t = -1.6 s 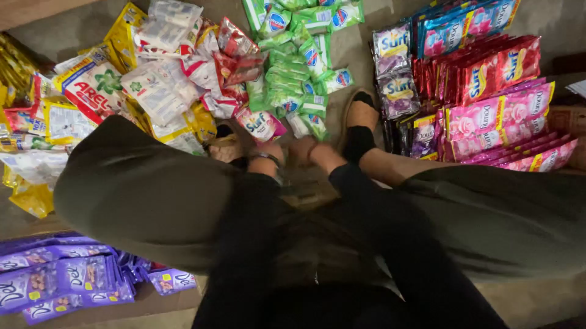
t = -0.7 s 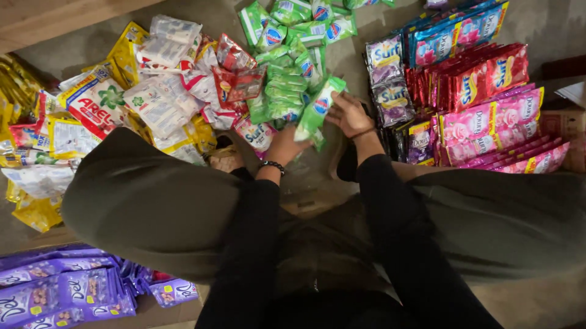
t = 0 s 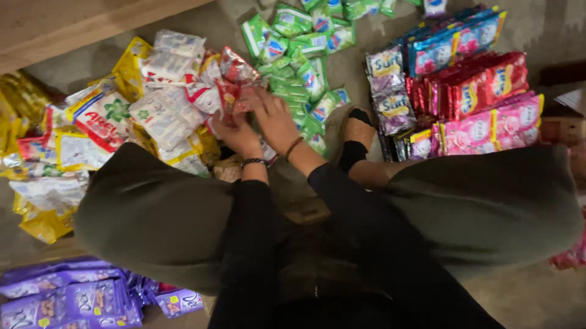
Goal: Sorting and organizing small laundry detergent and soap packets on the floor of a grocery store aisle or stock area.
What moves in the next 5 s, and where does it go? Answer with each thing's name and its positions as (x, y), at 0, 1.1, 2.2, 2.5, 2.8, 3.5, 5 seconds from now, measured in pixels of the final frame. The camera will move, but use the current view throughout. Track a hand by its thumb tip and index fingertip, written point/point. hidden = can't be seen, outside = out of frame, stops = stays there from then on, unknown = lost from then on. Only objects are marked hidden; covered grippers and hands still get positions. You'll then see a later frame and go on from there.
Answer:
red Surf twin sachet: (233, 99) (328, 92) (530, 115) (518, 122) (526, 117) (520, 108) (520, 108)
red Surf sachet: (238, 67) (238, 67) (238, 67) (238, 67) (238, 67) (238, 67) (363, 81)
left hand: (235, 112)/(218, 110) (275, 81)/(284, 78) (482, 110)/(494, 93) (496, 122)/(508, 102) (503, 122)/(514, 109) (493, 119)/(503, 91) (344, 93)/(343, 93)
right hand: (258, 118)/(250, 96) (391, 57)/(375, 53) (573, 116)/(585, 112) (525, 126)/(547, 123) (517, 129)/(569, 120) (525, 103)/(536, 95) (381, 83)/(383, 77)

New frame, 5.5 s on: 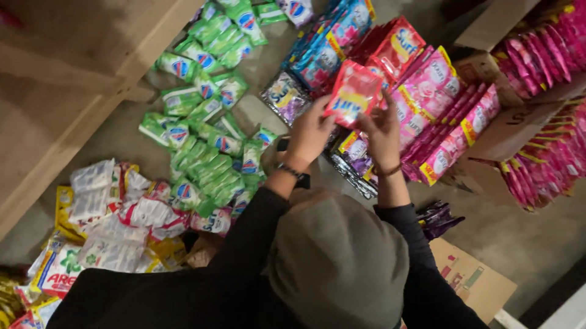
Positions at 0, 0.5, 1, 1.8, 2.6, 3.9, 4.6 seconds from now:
red Surf sachet: (353, 93) (405, 63) (373, 71) hidden hidden hidden hidden
left hand: (332, 113)/(328, 96) (386, 74)/(388, 56) (339, 70)/(333, 50) outside (183, 264)/(193, 248) (143, 274)/(134, 287) outside
right hand: (358, 118)/(376, 89) (402, 86)/(423, 64) (395, 70)/(403, 53) (138, 229)/(124, 235) (199, 256)/(188, 248) (183, 258)/(176, 252) outside

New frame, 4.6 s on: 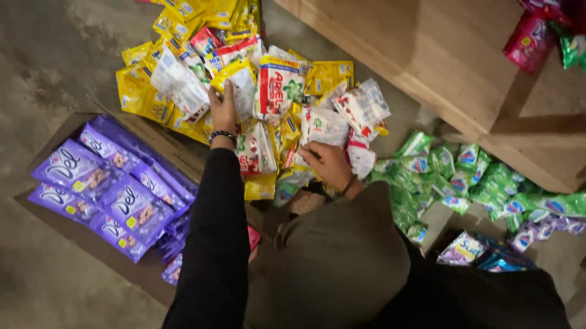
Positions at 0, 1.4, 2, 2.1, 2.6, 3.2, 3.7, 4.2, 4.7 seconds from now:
red Surf sachet: hidden hidden (258, 91) (279, 90) (284, 114) (275, 131) (269, 142) (311, 132) (375, 139)
red Surf twin sachet: (205, 43) (205, 43) (205, 43) (205, 43) (205, 43) (206, 48) (204, 37) (207, 11) (457, 100)
left hand: (227, 85)/(216, 86) (215, 126)/(211, 127) (259, 100)/(251, 100) (287, 103)/(281, 108) (224, 76)/(220, 77) (213, 61)/(202, 52) (203, 46)/(201, 49) (180, 12)/(174, 3) (498, 64)/(482, 57)
right hand: (301, 155)/(303, 153) (245, 143)/(245, 132) (266, 111)/(264, 104) (289, 95)/(273, 96) (275, 109)/(272, 104) (270, 130)/(268, 117) (270, 139)/(271, 125) (320, 132)/(316, 135) (405, 153)/(415, 143)

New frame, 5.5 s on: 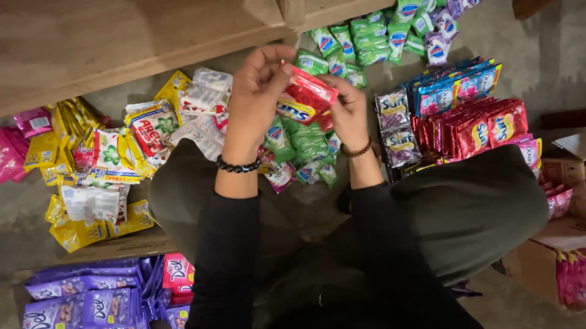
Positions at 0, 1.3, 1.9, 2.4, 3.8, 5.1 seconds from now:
red Surf sachet: (326, 119) (360, 121) (360, 121) (360, 121) (349, 131) (523, 163)
red Surf twin sachet: (304, 96) (338, 70) outside (503, 176) (483, 140) (483, 140)
left hand: (289, 67)/(291, 53) (297, 45)/(326, 20) (584, 130)/outside (470, 171)/(465, 168) (336, 127)/(324, 124) (492, 174)/(511, 155)
right hand: (321, 94)/(316, 79) (356, 115)/(340, 94) outside (507, 187)/(516, 182) (353, 147)/(353, 142) (495, 177)/(508, 171)

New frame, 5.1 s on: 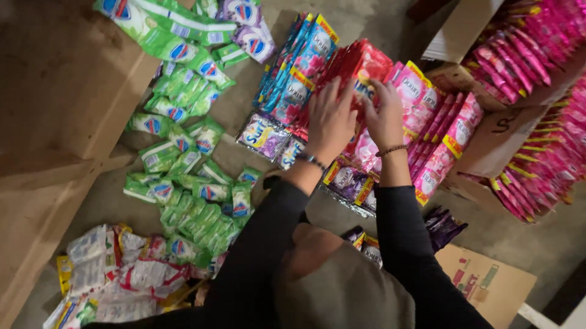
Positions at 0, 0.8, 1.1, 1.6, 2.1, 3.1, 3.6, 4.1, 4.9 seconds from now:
short green soap packet strip: (242, 203) (242, 203) (242, 203) (242, 203) (242, 203) (242, 203) (226, 207) (223, 222) hidden
folded bundle of green soap packets: (203, 225) (203, 225) (203, 225) (203, 225) (192, 225) (139, 311) stops
short green soap packet strip: hidden (154, 273) (154, 273) (154, 273) (154, 273) (154, 273) (154, 273) (154, 273) (138, 321)
left hand: (351, 113)/(350, 80) (218, 225)/(214, 220) (218, 239)/(213, 231) (199, 265)/(197, 241) (186, 239)/(180, 231) (169, 253)/(146, 266) (232, 225)/(216, 213) (239, 231)/(233, 225) (147, 287)/(134, 284)
right hand: (366, 98)/(373, 79) (144, 278)/(125, 267) (184, 270)/(175, 265) (180, 276)/(179, 269) (204, 178)/(209, 170) (229, 165)/(228, 149) (221, 190)/(233, 162) (237, 216)/(242, 188) (186, 225)/(180, 225)

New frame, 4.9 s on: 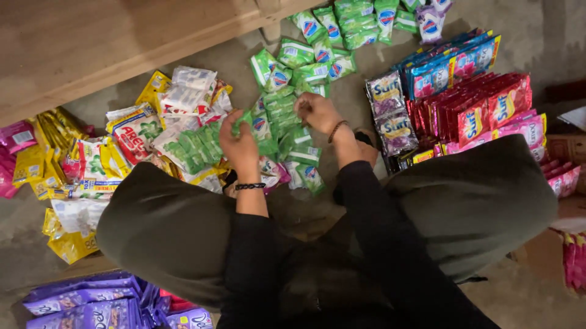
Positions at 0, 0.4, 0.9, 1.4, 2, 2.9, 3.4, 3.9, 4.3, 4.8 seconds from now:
short green soap packet strip: (255, 128) (238, 135) (270, 143) (270, 143) (270, 143) (270, 143) (270, 143) (270, 143) hidden hidden
folded strip of green soap packets: (282, 112) (282, 112) (287, 107) (285, 98) (244, 119) (186, 146) (149, 139) stops
long green soap packet strip: (385, 18) (385, 18) (385, 18) (385, 18) (385, 18) (385, 18) (385, 18) outside (336, 20) (316, 45)
left hand: (244, 124)/(240, 112) (238, 137)/(238, 132) (286, 114)/(279, 100) (300, 100)/(282, 81) (244, 104)/(221, 99) (167, 100)/(151, 99) (295, 84)/(286, 65) (317, 103)/(312, 93) (296, 77)/(255, 47) (286, 87)/(270, 71)
right hand: (301, 113)/(295, 109) (297, 126)/(300, 122) (321, 113)/(326, 99) (303, 123)/(309, 108) (313, 94)/(320, 101) (240, 152)/(233, 135) (362, 14)/(383, 1) outside (265, 46)/(271, 35) (330, 58)/(344, 41)

